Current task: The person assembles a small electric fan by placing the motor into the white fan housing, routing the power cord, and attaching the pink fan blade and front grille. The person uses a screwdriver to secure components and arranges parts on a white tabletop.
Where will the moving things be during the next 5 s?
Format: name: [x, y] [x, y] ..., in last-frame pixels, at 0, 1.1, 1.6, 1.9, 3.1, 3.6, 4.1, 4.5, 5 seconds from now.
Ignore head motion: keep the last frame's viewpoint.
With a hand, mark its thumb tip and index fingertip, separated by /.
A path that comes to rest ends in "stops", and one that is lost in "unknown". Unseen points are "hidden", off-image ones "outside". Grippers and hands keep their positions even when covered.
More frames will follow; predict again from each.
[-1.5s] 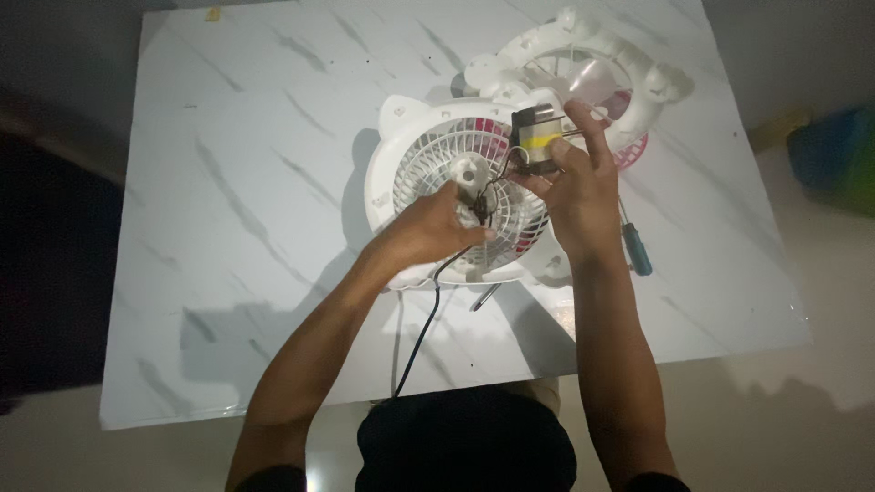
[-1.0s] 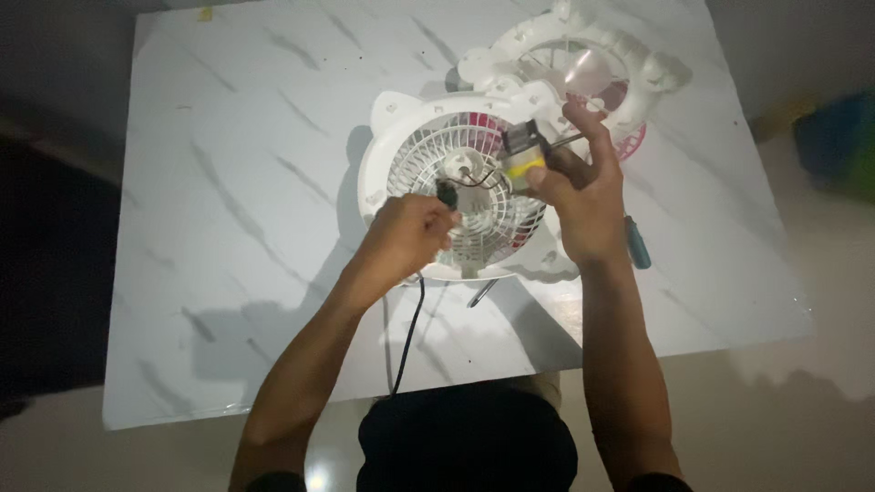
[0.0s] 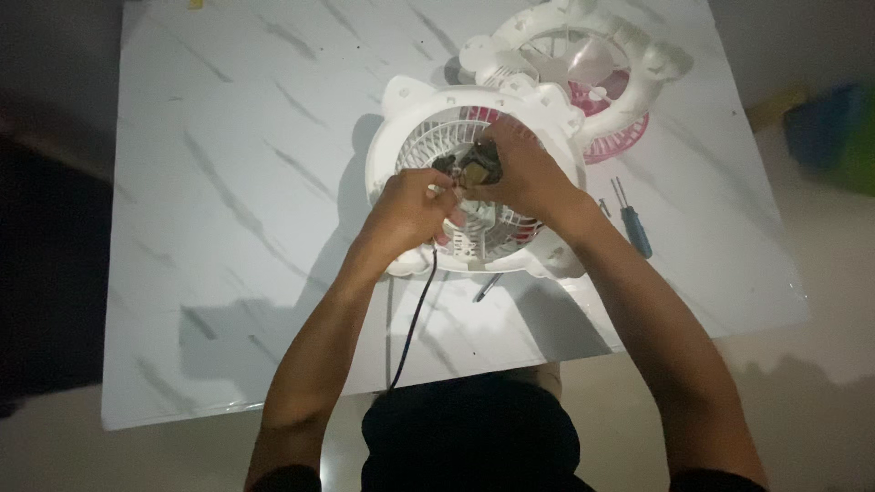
black power cord: [421, 303] [491, 261] [663, 175] [701, 163] [687, 135] [698, 150] [709, 152] [717, 152] [715, 142]
left hand: [456, 195]/[451, 191] [456, 325]/[466, 349] [518, 302]/[529, 282] [495, 303]/[494, 294] [483, 212]/[496, 204] [480, 242]/[453, 225] [458, 253]/[433, 240] [432, 190]/[414, 191] [439, 321]/[403, 354]
right hand: [466, 198]/[484, 137] [587, 196]/[540, 222] [562, 267]/[554, 278] [628, 215]/[620, 231] [570, 209]/[568, 191] [553, 214]/[557, 205] [524, 214]/[521, 210] [520, 211]/[516, 206] [474, 228]/[479, 229]

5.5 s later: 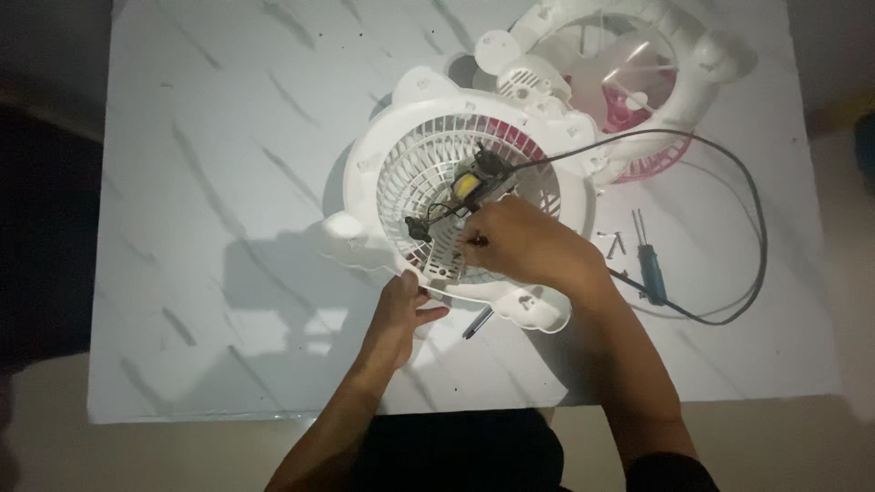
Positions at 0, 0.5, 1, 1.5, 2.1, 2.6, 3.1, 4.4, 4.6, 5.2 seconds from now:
white fan housing with grille: [465, 200] [488, 214] [493, 221] [493, 220] [493, 220] [489, 211] [485, 209] [483, 206] [495, 203] [486, 211]
black power cord: [755, 191] [760, 211] [755, 268] [764, 274] [762, 273] [755, 280] [755, 272] [741, 238] [733, 245] [707, 228]
left hand: [413, 274]/[423, 276] [437, 315]/[431, 265] [435, 306]/[434, 267] [430, 297]/[430, 257] [428, 298]/[431, 259] [387, 259]/[429, 251] [431, 299]/[440, 281] [424, 299]/[420, 306] [360, 307]/[354, 309] [415, 326]/[410, 318]
right hand: [465, 256]/[471, 251] [453, 276]/[454, 264] [452, 279]/[457, 272] [450, 287]/[456, 280] [450, 283]/[456, 273] [441, 278]/[434, 276] [449, 285]/[444, 262] [480, 292]/[483, 273] [492, 287]/[502, 282] [495, 300]/[495, 289]

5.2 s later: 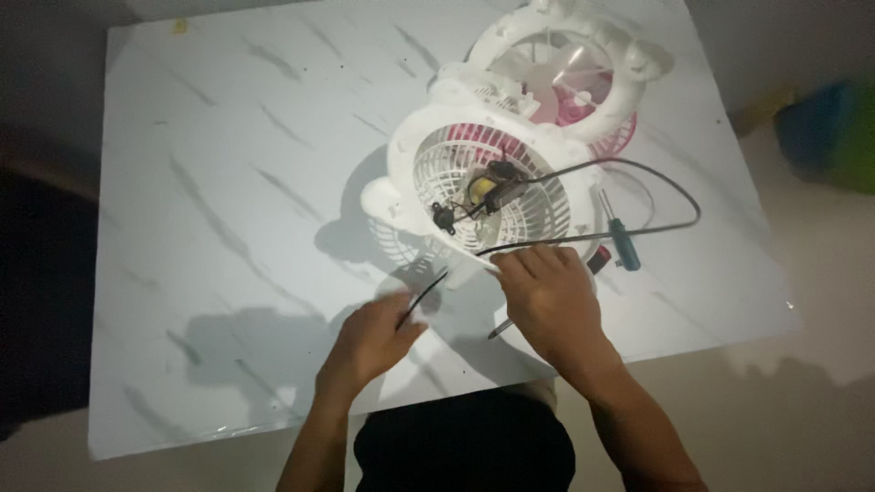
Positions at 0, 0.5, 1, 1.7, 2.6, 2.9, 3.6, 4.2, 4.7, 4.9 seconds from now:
black power cord: [677, 191] [663, 208] [556, 188] [516, 226] [424, 348] [419, 347] [422, 343] [424, 349] [435, 325] [437, 330]
left hand: [423, 315]/[417, 310] [435, 316]/[433, 304] [460, 363]/[448, 367] [440, 320]/[436, 317] [451, 305]/[444, 299] [454, 304]/[450, 299] [448, 310]/[444, 296] [451, 314]/[451, 304] [426, 345]/[414, 350] [424, 354]/[406, 355]
right hand: [500, 273]/[499, 263] [500, 286]/[491, 275] [500, 284]/[489, 268] [510, 272]/[505, 259] [506, 281]/[501, 268] [507, 284]/[499, 268] [515, 301]/[490, 280] [518, 305]/[494, 283] [524, 313]/[496, 284] [517, 316]/[493, 287]

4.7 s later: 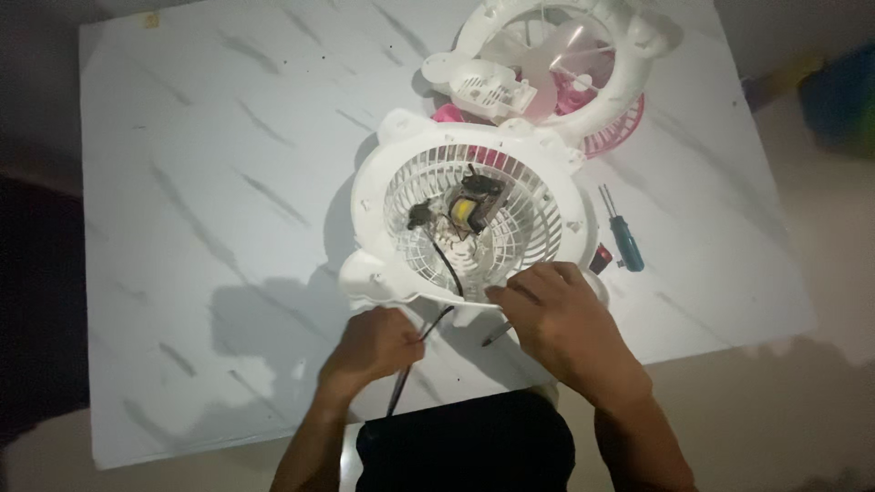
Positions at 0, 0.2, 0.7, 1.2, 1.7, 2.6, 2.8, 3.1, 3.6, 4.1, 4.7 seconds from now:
white fan housing with grille: [470, 216] [469, 215] [472, 221] [483, 233] [501, 245] [465, 262] [443, 266] stops
small fan motor with yellow coil: [476, 204] [476, 204] [476, 204] [476, 204] [489, 197] [434, 186] [430, 185] [430, 185] [437, 187] [471, 191] [462, 183]
black power cord: [429, 329] [432, 334] [423, 360] stops
left hand: [421, 348]/[409, 354] [419, 358]/[402, 358] [391, 330]/[396, 268] [453, 255]/[424, 202] [505, 225]/[460, 198] [445, 206]/[440, 177] [434, 202]/[440, 167] [442, 203]/[442, 161] [465, 208]/[455, 172] [498, 210]/[478, 177] [492, 198]/[472, 164]
right hand: [518, 320]/[489, 291] [511, 323]/[486, 294] [508, 332]/[483, 303] [479, 362]/[489, 313] [492, 329]/[498, 306] [469, 330]/[472, 294] [477, 261]/[472, 231] [439, 254]/[429, 218] [468, 228]/[468, 208] [488, 200]/[490, 186] [493, 192]/[483, 164]

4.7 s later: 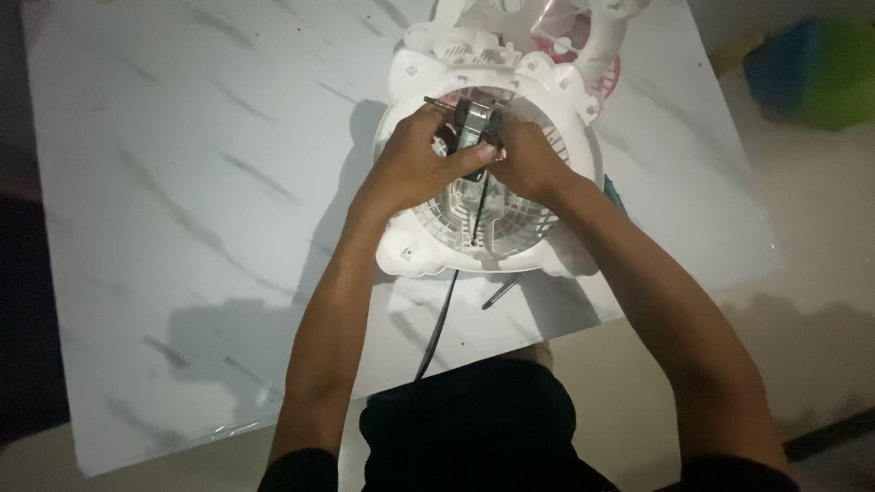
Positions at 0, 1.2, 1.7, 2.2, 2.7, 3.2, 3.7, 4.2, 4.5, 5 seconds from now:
small fan motor with yellow coil: [473, 126] [473, 126] [479, 129] [487, 136] [485, 146] [476, 144] [468, 146] [467, 136] [466, 136] [450, 117]
left hand: [493, 154]/[468, 126] [501, 153]/[460, 127] [504, 150]/[466, 130] [509, 164]/[474, 147] [514, 177]/[469, 161] [505, 173]/[460, 159] [498, 179]/[453, 157] [496, 163]/[456, 141] [498, 159]/[459, 141] [478, 140]/[441, 133]
right hand: [488, 157]/[476, 129] [471, 163]/[461, 136] [488, 230]/[482, 229] [482, 236]/[480, 231] [486, 247]/[488, 240] [483, 252]/[484, 249] [485, 240]/[480, 235] [531, 183]/[521, 146] [511, 180]/[507, 171] [476, 169]/[473, 148]

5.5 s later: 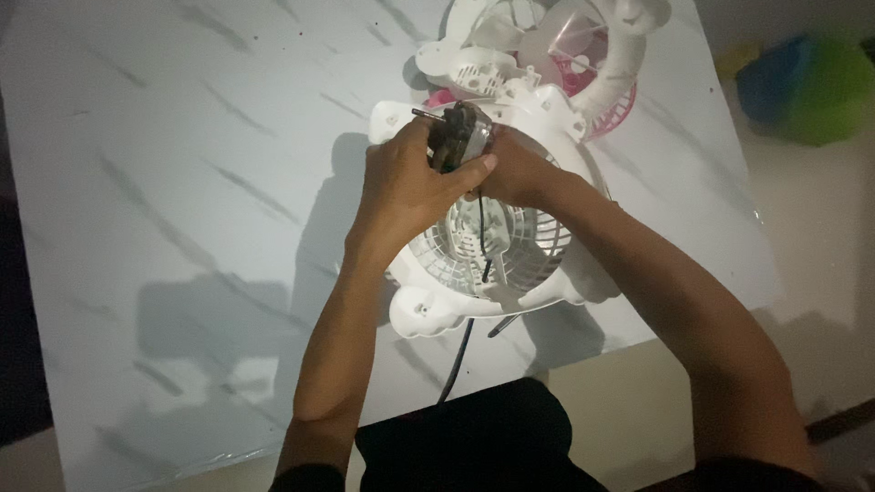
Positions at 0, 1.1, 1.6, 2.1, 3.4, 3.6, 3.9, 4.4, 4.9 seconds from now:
white fan housing with grille: [487, 210] [487, 210] [487, 210] [487, 210] [487, 210] [487, 210] [510, 226] [495, 217] [507, 221]
small fan motor with yellow coil: [459, 137] [461, 145] [458, 146] [456, 148] [474, 261] [471, 260] [455, 265] stops
left hand: [491, 163]/[449, 146] [489, 174]/[448, 164] [486, 173]/[443, 165] [483, 175]/[443, 168] [448, 296]/[465, 228] [454, 272]/[441, 214] [403, 202]/[403, 162] [373, 216]/[363, 174] [389, 227]/[373, 185]
right hand: [458, 186]/[446, 142] [470, 195]/[469, 185] [477, 199]/[474, 184] [472, 189]/[470, 179] [476, 196]/[462, 185] [477, 196]/[461, 187] [469, 201]/[461, 188] [470, 176]/[465, 157] [478, 185]/[472, 156]

